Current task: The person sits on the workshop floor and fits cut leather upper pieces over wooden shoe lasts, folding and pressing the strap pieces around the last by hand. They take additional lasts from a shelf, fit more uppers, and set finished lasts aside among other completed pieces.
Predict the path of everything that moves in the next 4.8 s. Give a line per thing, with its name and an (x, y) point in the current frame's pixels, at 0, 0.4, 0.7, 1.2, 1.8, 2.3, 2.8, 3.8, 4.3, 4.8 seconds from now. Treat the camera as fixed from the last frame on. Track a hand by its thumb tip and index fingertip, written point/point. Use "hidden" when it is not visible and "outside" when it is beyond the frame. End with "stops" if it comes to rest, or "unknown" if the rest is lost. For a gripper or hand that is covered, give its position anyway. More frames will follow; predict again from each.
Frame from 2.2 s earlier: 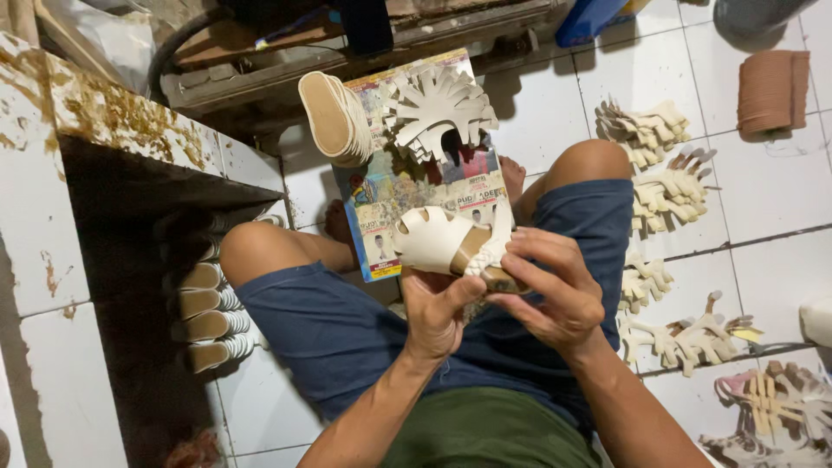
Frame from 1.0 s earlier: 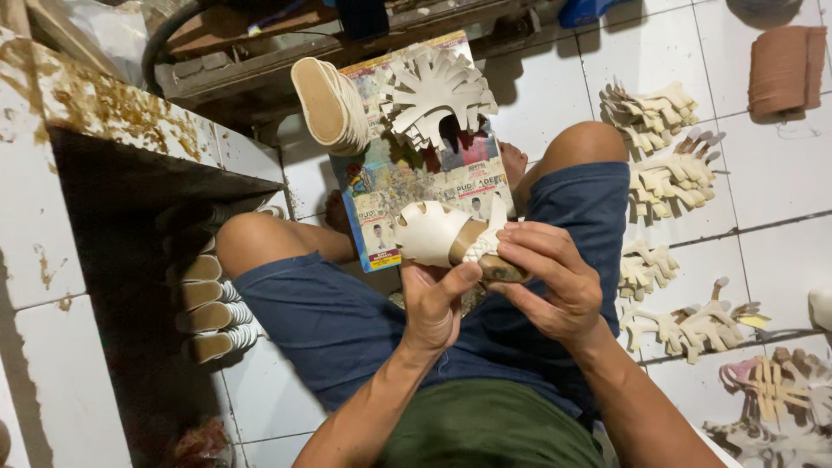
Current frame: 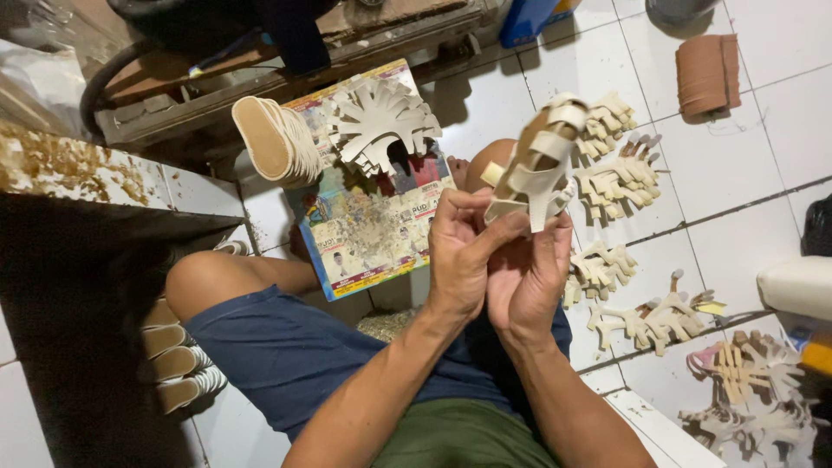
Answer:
cream leather sandal on a wooden last: (536, 162) (534, 208) (531, 208) (537, 217) (551, 211) (501, 220) (467, 257) (556, 175) (542, 216) (535, 221)
left hand: (520, 222)/(493, 208) (519, 233)/(504, 212) (530, 223)/(519, 200) (525, 224)/(511, 211) (519, 214)/(509, 199) (475, 265)/(461, 211) (482, 291)/(467, 242) (550, 234)/(524, 220) (535, 230)/(523, 214) (531, 228)/(525, 217)
right hand: (546, 230)/(546, 207) (551, 240)/(567, 201) (539, 209)/(545, 196) (555, 196)/(541, 182) (586, 199)/(600, 175) (516, 267)/(554, 217) (492, 322)/(511, 267) (574, 235)/(561, 218) (555, 231)/(559, 192) (545, 212)/(548, 212)

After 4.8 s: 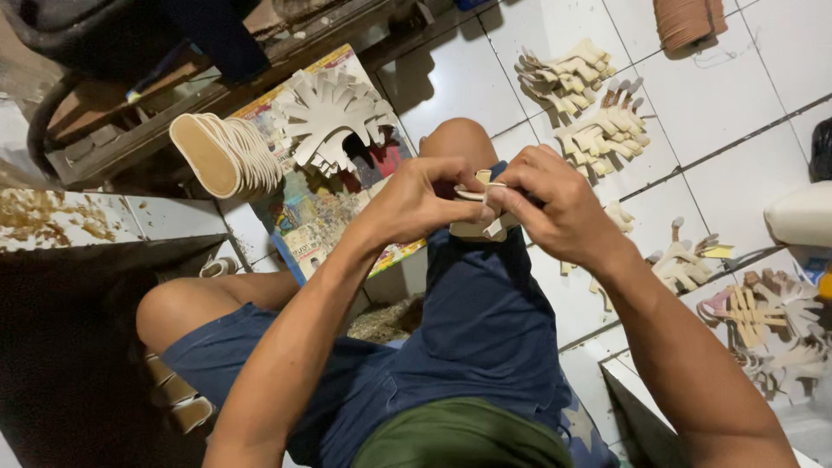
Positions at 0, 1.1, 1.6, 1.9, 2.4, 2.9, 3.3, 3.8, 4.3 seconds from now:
cream leather sandal on a wooden last: (487, 205) (512, 242) (524, 249) (508, 246) (478, 210) (482, 216) (469, 236) (510, 224) (494, 230)
left hand: (484, 213)/(479, 201) (493, 269)/(490, 249) (494, 278)/(476, 258) (483, 276)/(467, 259) (418, 265)/(461, 258) (424, 255)/(473, 250) (426, 252)/(481, 247) (483, 256)/(462, 245) (479, 258)/(454, 247)
right hand: (495, 195)/(500, 194) (497, 268)/(509, 220) (514, 229)/(512, 212) (501, 224)/(496, 204) (461, 160)/(456, 174) (462, 168)/(463, 184) (460, 207)/(489, 188) (504, 220)/(496, 188) (493, 219)/(493, 202)

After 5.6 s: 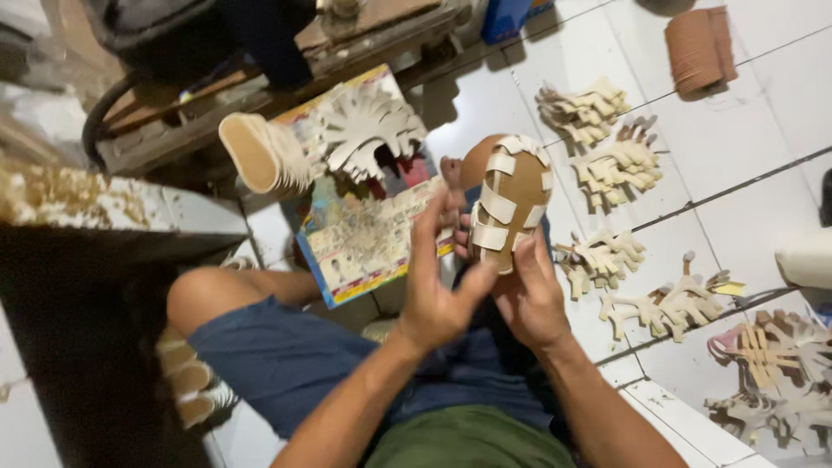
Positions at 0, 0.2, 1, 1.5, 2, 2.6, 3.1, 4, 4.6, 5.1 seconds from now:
cream leather sandal on a wooden last: (511, 202) (492, 210) (431, 323) (438, 344) (453, 352) (366, 241) (394, 248) (405, 288) (388, 292) (264, 373)
left hand: (491, 264)/(445, 192) (476, 255)/(461, 188) (389, 315)/(411, 307) (395, 328)/(420, 323) (418, 316)/(427, 339) (282, 239)/(348, 206) (320, 245)/(372, 218) (348, 273)/(381, 254) (311, 286)/(278, 238) (231, 419)/(205, 367)
right hand: (533, 237)/(504, 197) (509, 247)/(493, 204) (438, 306)/(423, 285) (428, 322)/(412, 307) (431, 312)/(430, 316) (388, 315)/(378, 304) (427, 281)/(416, 306) (407, 290)/(394, 267) (403, 305)/(409, 327) (339, 297)/(346, 321)

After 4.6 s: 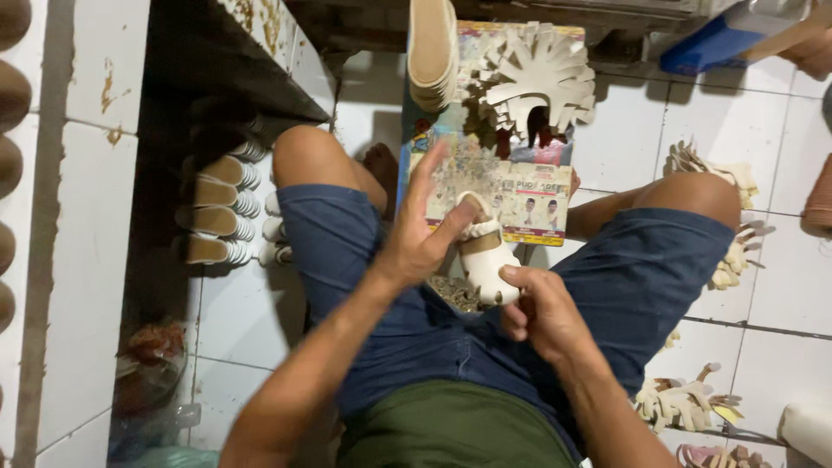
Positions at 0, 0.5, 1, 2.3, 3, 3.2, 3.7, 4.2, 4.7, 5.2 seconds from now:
cream leather sandal on a wooden last: (485, 250) (338, 255) (284, 300) (276, 289) stops
glossy honey-brown wooden shoe last: hidden hidden hidden outside (272, 414) (381, 369) (478, 249) (536, 200) (528, 189) (534, 183)
brown wooden shoe last: hidden hidden hidden outside outside outside (235, 304) (457, 188) (467, 184) (467, 184)
tan insole with cream edge: (429, 36) (429, 36) (429, 36) (429, 36) (429, 36) (429, 36) (429, 36) (429, 36) (431, 19) (425, 39)
left hand: (474, 205)/(449, 139) (307, 285)/(298, 222) (238, 285)/(243, 282) outside outside outside (113, 311)/(100, 268) (503, 221)/(507, 216) (448, 52)/(498, 33) outside
right hand: (508, 270)/(496, 294) (458, 229)/(443, 255) (577, 186)/(566, 202) (446, 217)/(445, 199) (221, 358)/(165, 403) (358, 302)/(316, 329) (481, 218)/(460, 211) (560, 173)/(539, 164) (538, 168)/(532, 156) (538, 181)/(530, 154)

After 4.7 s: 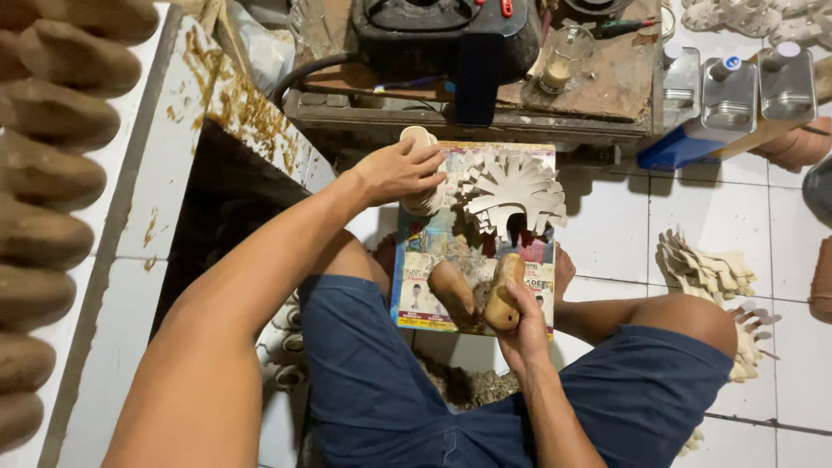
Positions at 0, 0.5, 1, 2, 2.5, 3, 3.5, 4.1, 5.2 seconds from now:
glossy honey-brown wooden shoe last: (504, 292) (509, 287) (497, 270) (514, 361) (511, 337) (510, 350) (550, 428) (518, 331) (527, 210)
tan insole with cream edge: (417, 149) (411, 167) (485, 228) (504, 256) (514, 272) (536, 320) (559, 368) (514, 282) (527, 192)
left hand: (426, 182)/(467, 168) (418, 145)/(408, 124) (522, 320)/(476, 232) (519, 416)/(499, 298) (525, 414)/(487, 284) (513, 420)/(500, 298) outside/(548, 359) (530, 389)/(493, 281) (547, 241)/(525, 176)
right hand: (510, 275)/(507, 262) (512, 286)/(506, 260) (495, 314)/(541, 270) (572, 356)/(542, 310) (520, 382)/(555, 348) (562, 405)/(542, 342) (596, 381)/(534, 365) (521, 377)/(558, 346) (509, 161)/(506, 156)

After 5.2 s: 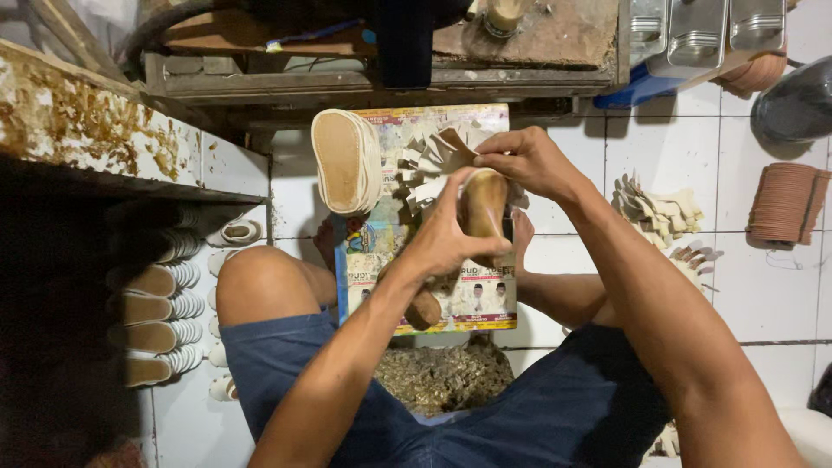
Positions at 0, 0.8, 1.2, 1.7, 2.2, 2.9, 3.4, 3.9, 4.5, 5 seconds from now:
glossy honey-brown wooden shoe last: (485, 212) (480, 406) outside outside outside outside outside outside stops
cream fan-shaped leather upper: (458, 162) (474, 389) outside outside outside outside outside outside stops
left hand: (512, 254)/(478, 164) (493, 454)/(494, 361) outside/(459, 427) outside outside outside outside outside outside outside
right hand: (458, 153)/(452, 145) (482, 384)/(506, 344) outside/(471, 433) outside outside outside outside outside outside outside

